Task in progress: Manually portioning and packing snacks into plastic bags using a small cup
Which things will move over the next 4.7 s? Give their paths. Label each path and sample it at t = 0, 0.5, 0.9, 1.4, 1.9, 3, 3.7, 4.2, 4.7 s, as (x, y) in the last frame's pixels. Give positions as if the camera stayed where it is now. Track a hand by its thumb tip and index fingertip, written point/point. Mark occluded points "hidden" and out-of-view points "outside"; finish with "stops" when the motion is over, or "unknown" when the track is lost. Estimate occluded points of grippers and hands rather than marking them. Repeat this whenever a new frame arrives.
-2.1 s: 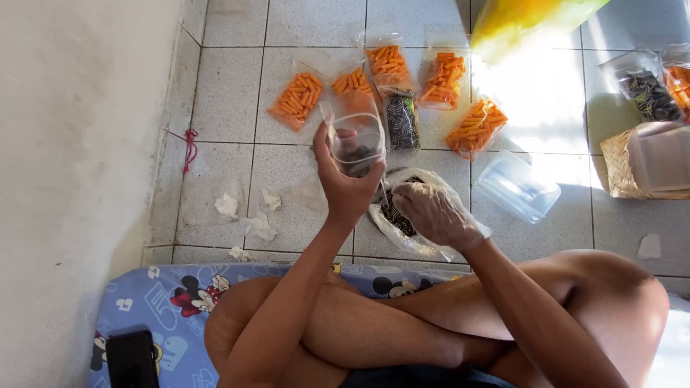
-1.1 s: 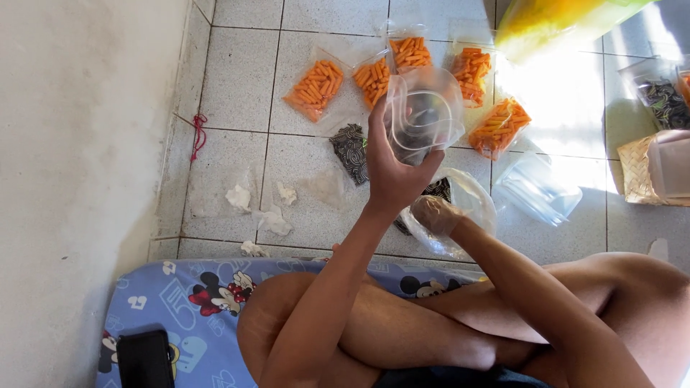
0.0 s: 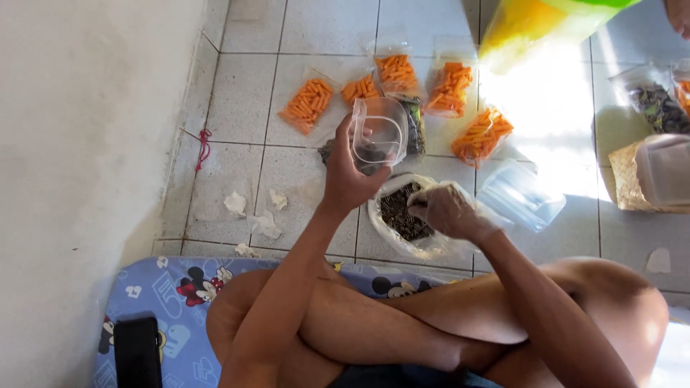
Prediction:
clear plastic zip pouch: (378, 134) (390, 158) (409, 185) (407, 189) (410, 192) (413, 180) (378, 139) (384, 147) (388, 159)
pinch of dark seeds: (418, 204) (467, 179) (445, 189) (430, 196) hidden hidden hidden hidden hidden
left hand: (391, 165)/(357, 117) (392, 172)/(375, 122) (410, 203)/(414, 151) (414, 207)/(418, 160) (410, 214)/(420, 162) (410, 198)/(407, 141) (385, 167)/(349, 111) (391, 178)/(361, 110) (394, 186)/(369, 120)
right hand: (403, 209)/(408, 205) (446, 176)/(445, 170) (428, 187)/(425, 178) (444, 208)/(432, 186) (423, 201)/(416, 180) (440, 177)/(441, 180) (403, 219)/(404, 221) (403, 234)/(408, 230) (403, 222)/(400, 221)

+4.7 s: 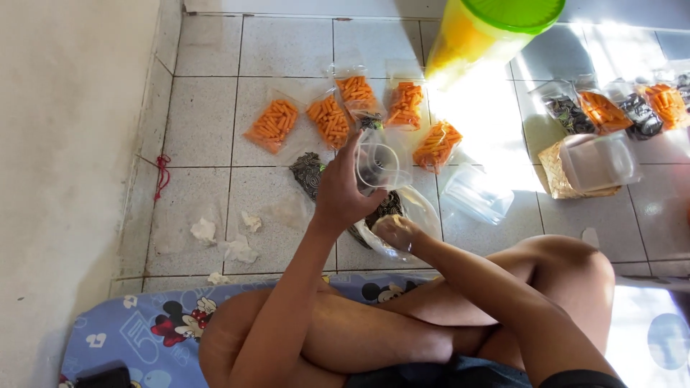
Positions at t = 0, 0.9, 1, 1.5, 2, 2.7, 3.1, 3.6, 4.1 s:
clear plastic zip pouch: (379, 164) (378, 175) (383, 177) (393, 183) (392, 184) (393, 182) (378, 156) (369, 146) (347, 136)
pinch of dark seeds: hidden (424, 188) (427, 179) (411, 179) (388, 186) hidden hidden hidden hidden
left hand: (387, 188)/(360, 129) (373, 195)/(371, 142) (375, 198)/(375, 146) (380, 205)/(386, 152) (383, 204)/(385, 151) (383, 202)/(386, 149) (380, 179)/(364, 126) (376, 170)/(348, 120) (358, 157)/(326, 114)
right hand: (380, 230)/(375, 230) (418, 196)/(414, 183) (424, 186)/(419, 172) (407, 184)/(402, 168) (405, 179)/(399, 170) (403, 177)/(402, 170) (472, 139)/(446, 165) (469, 151)/(457, 174) (402, 207)/(393, 194)

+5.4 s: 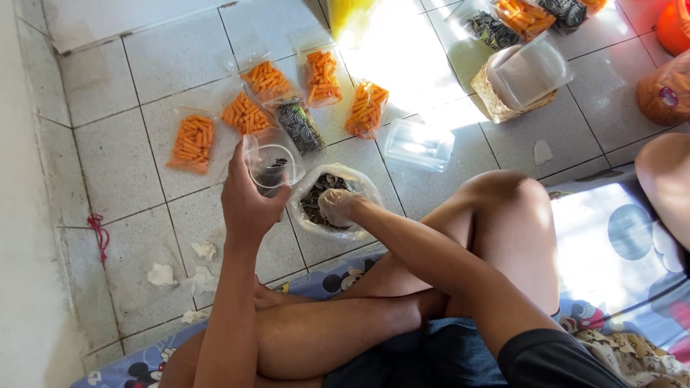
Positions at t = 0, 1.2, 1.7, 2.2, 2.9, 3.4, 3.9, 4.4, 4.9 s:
clear plastic zip pouch: (273, 163) (289, 170) (294, 169) (296, 174) (254, 154) (161, 162) (213, 160) (233, 157) (262, 166)
pinch of dark seeds: hidden (317, 155) (296, 168) (286, 179) hidden hidden hidden hidden hidden
left hand: (285, 183)/(243, 141) (300, 189)/(267, 141) (303, 193)/(276, 142) (303, 193)/(276, 141) (274, 178)/(222, 130) (202, 162)/(117, 157) (240, 178)/(169, 151) (253, 175)/(186, 138) (279, 186)/(231, 142)
right hand: (327, 218)/(325, 205) (313, 166)/(306, 155) (293, 176)/(285, 159) (297, 171)/(293, 155) (289, 132)/(288, 130) (320, 197)/(328, 198) (323, 199)/(317, 194) (331, 209)/(326, 199) (319, 209)/(315, 191)

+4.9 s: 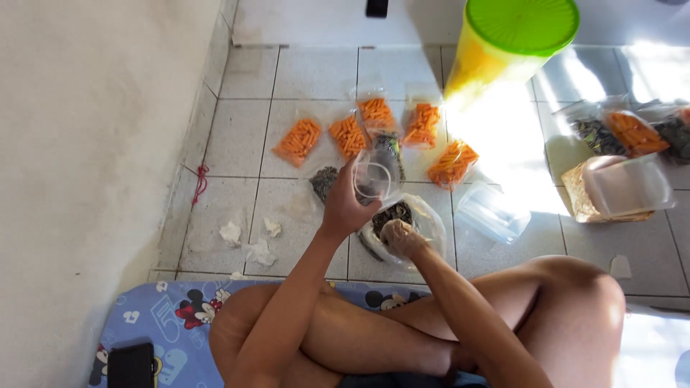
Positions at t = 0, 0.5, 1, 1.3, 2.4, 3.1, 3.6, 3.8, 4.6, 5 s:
clear plastic zip pouch: (374, 178) (366, 178) (375, 179) (387, 186) (401, 194) (392, 186) (348, 151) (342, 148) (370, 155) (373, 158)
pinch of dark seeds: hidden hidden (409, 210) (430, 190) (407, 195) hidden hidden hidden hidden hidden
left hand: (380, 198)/(359, 151) (371, 196)/(352, 153) (381, 199)/(362, 153) (384, 204)/(377, 159) (391, 221)/(395, 169) (388, 209)/(383, 159) (357, 169)/(318, 130) (360, 166)/(313, 127) (375, 173)/(353, 130) (381, 174)/(361, 134)
right hand: (382, 237)/(385, 220) (403, 215)/(401, 213) (398, 213)/(399, 210) (424, 188)/(429, 181) (399, 194)/(399, 192) (418, 170)/(421, 162) (395, 197)/(403, 205) (389, 216)/(400, 225) (388, 241)/(384, 227) (384, 251)/(380, 243)

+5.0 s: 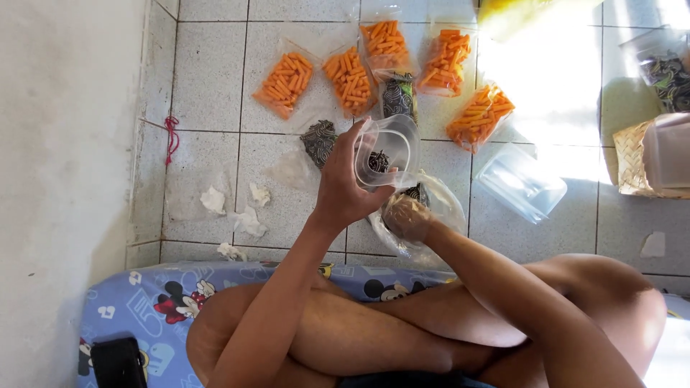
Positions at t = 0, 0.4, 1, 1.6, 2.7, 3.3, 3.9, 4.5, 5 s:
clear plastic zip pouch: (385, 152) (392, 159) (387, 161) (382, 165) (382, 159) (387, 165) (402, 181) (400, 182) (381, 158)
pinch of dark seeds: hidden hidden hidden (403, 212) (417, 197) (438, 186) (413, 188) (396, 204) hidden
left hand: (394, 172)/(368, 118) (407, 178)/(380, 114) (391, 190)/(376, 122) (388, 194)/(368, 124) (385, 188)/(364, 124) (387, 192)/(373, 127) (392, 205)/(396, 144) (396, 204)/(397, 142) (386, 188)/(362, 124)
right hand: (390, 219)/(387, 208) (390, 221)/(383, 211) (396, 216)/(396, 211) (394, 218)/(394, 210) (410, 202)/(408, 193) (433, 186)/(433, 174) (419, 183)/(419, 168) (420, 191)/(414, 181) (434, 178)/(441, 167)

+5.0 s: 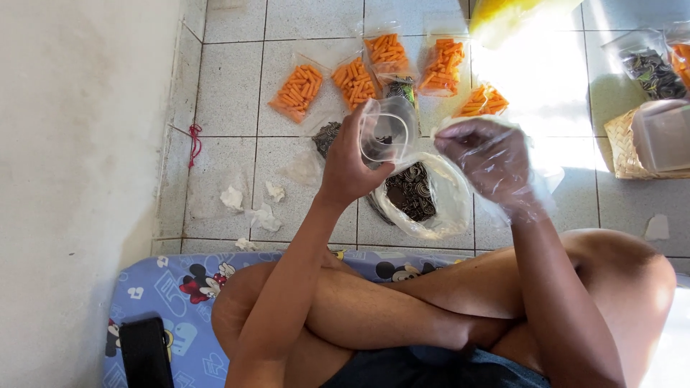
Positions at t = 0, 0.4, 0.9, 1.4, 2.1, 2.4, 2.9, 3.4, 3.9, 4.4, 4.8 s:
clear plastic zip pouch: (387, 131) (362, 117) (365, 119) (375, 123) (377, 120) (373, 123) (404, 136) (422, 154) (420, 163) (410, 152) (383, 128)
pinch of dark seeds: hidden hidden hidden hidden (401, 203) (399, 201) (429, 188) (456, 161) (428, 160) hidden hidden
left hand: (393, 160)/(369, 101) (377, 144)/(334, 94) (380, 142)/(337, 99) (389, 148)/(347, 97) (392, 146)/(351, 93) (386, 147)/(347, 93) (402, 164)/(381, 102) (412, 182)/(407, 123) (412, 185)/(416, 127) (406, 174)/(400, 113) (392, 154)/(361, 94)
right hand: (435, 144)/(440, 135) (419, 212)/(412, 211) (405, 194)/(405, 191) (427, 205)/(410, 203) (398, 211)/(400, 204) (396, 206)/(398, 204) (425, 188)/(428, 178) (456, 160)/(460, 150) (428, 158)/(436, 152) (449, 142)/(454, 138) (417, 199)/(412, 201)

